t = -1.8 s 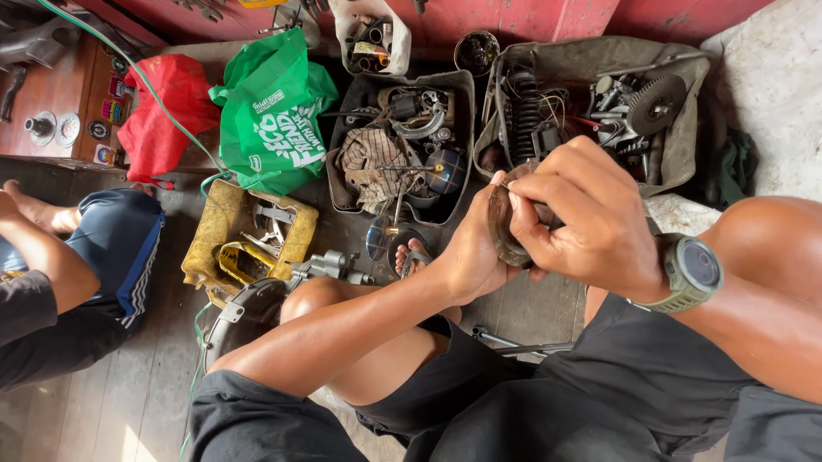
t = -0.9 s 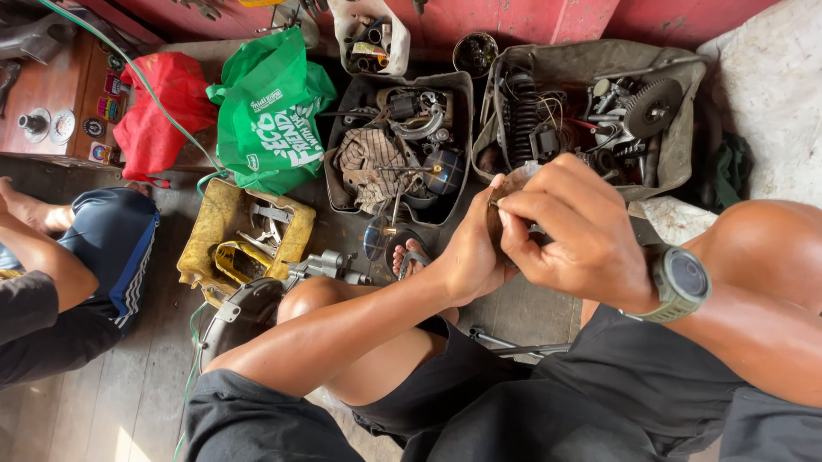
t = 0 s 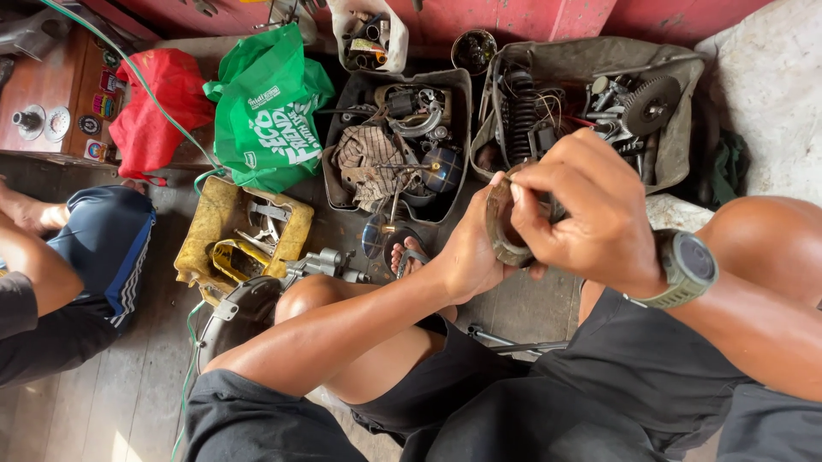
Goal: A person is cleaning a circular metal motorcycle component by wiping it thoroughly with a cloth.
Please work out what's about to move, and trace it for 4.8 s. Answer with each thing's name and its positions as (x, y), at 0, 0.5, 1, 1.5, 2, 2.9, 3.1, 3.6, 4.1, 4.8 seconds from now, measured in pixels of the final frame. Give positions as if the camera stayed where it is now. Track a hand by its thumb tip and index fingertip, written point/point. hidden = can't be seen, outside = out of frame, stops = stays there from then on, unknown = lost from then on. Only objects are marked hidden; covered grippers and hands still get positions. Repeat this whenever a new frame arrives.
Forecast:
small thin scraper blade: (507, 180) (504, 179) (503, 183) (501, 180) (500, 181) (501, 186) (499, 186) (492, 193) stops
left hand: (497, 171)/(539, 205) (495, 168)/(546, 190) (498, 170)/(553, 190) (498, 165)/(554, 188) (498, 167)/(538, 192) (493, 169)/(535, 203) (493, 170)/(547, 179) (491, 172)/(532, 212) (490, 173)/(528, 200) (490, 175)/(531, 204)
right hand: (520, 190)/(520, 186) (514, 189)/(516, 185) (513, 194)/(515, 191) (509, 192)/(514, 190) (511, 189)/(513, 189) (514, 193)/(513, 192) (510, 196)/(509, 195) (507, 200)/(504, 197) stops

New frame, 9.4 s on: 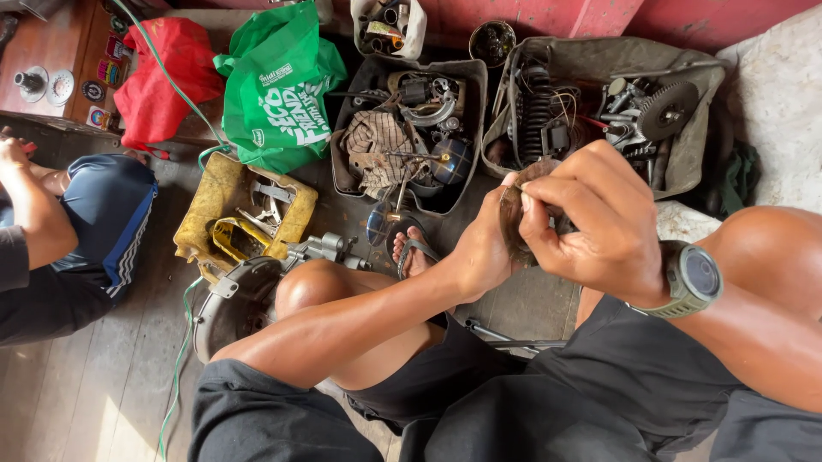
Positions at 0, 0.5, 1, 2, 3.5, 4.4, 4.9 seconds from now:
left hand: (508, 179)/(540, 213) (504, 174)/(544, 217) (502, 177)/(543, 210) (511, 181)/(558, 193) (522, 181)/(561, 200) (525, 183)/(556, 215) (527, 185)/(557, 216)

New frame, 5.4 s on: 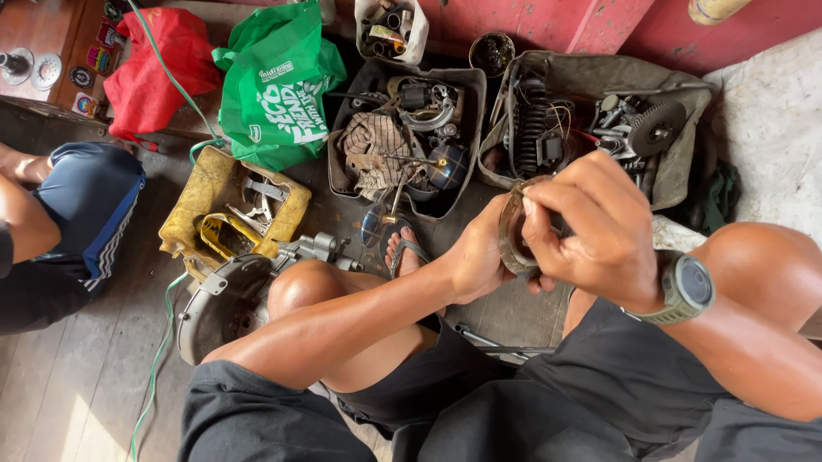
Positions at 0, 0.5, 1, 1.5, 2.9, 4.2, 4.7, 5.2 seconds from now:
notched metal clutch ring: (533, 227) (531, 227) (531, 228) (530, 225) (530, 223) (541, 228) (534, 218) (521, 177)
small thin scraper blade: (520, 193) (516, 197) (515, 201) (515, 198) (516, 196) (583, 148) (592, 134) (584, 125)
left hand: (525, 195)/(555, 229) (523, 195)/(554, 225) (522, 196)/(557, 217) (521, 195)/(558, 208) (518, 200)/(556, 210) (510, 171)/(586, 224) (491, 155)/(586, 191) (477, 129)/(569, 142)
right hand: (532, 198)/(531, 194) (526, 205)/(524, 202) (522, 211)/(523, 206) (526, 206)/(526, 206) (523, 205)/(527, 200) (596, 159)/(601, 149) (611, 140)/(615, 134) (595, 133)/(599, 125)

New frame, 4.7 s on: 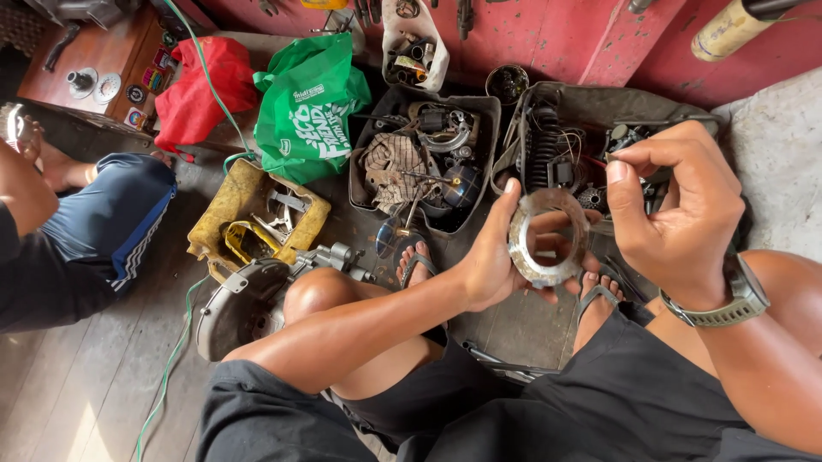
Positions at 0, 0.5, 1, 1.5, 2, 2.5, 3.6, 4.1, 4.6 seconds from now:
notched metal clutch ring: (548, 237) (537, 198) (538, 195) (533, 195) (530, 200) (531, 201) (537, 211) (533, 210) (551, 212)
small thin scraper blade: (604, 160) (596, 152) (527, 183) (517, 185) (515, 192) (516, 194) (521, 208) (522, 199) (629, 157)
left hand: (509, 178)/(598, 215) (497, 153)/(582, 169) (499, 159)/(557, 175) (496, 154)/(554, 158) (500, 159)/(557, 168) (500, 161)/(551, 179) (515, 166)/(572, 178) (514, 162)/(570, 174) (514, 149)/(606, 176)
right hand: (621, 167)/(625, 161) (606, 160)/(610, 152) (539, 199)/(538, 180) (531, 196)/(531, 184) (527, 204)/(529, 193) (528, 206)/(530, 197) (522, 212)/(530, 209) (524, 207)/(534, 201) (643, 165)/(653, 157)

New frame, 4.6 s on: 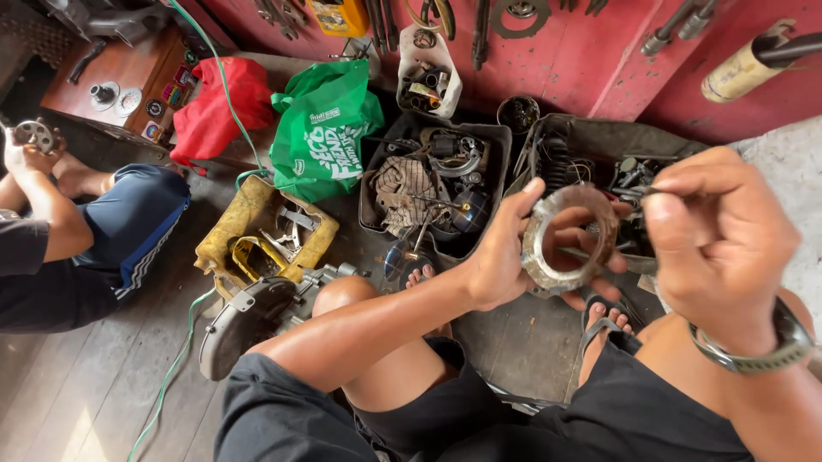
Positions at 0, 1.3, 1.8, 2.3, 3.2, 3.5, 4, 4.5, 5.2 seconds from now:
notched metal clutch ring: (569, 240) (533, 252) (593, 206) (594, 206) (596, 213) (581, 217) (554, 220) (564, 227) (565, 239)
small thin scraper blade: (646, 191) (608, 188) (638, 157) (651, 153) (632, 191) (615, 184) (588, 199) (575, 203) (556, 214)
left hand: (534, 178)/(622, 208) (499, 203)/(572, 218) (557, 152)/(629, 156) (560, 150)/(641, 171) (571, 166)/(637, 166) (545, 161)/(619, 177) (524, 177)/(588, 168) (524, 177)/(597, 181) (536, 185)/(586, 197)
right hand: (660, 199)/(670, 191) (624, 200)/(625, 169) (659, 176)/(646, 146) (671, 165)/(669, 140) (646, 206)/(647, 185) (630, 202)/(631, 180) (607, 212)/(601, 196) (595, 216)/(595, 201) (568, 234)/(571, 216)

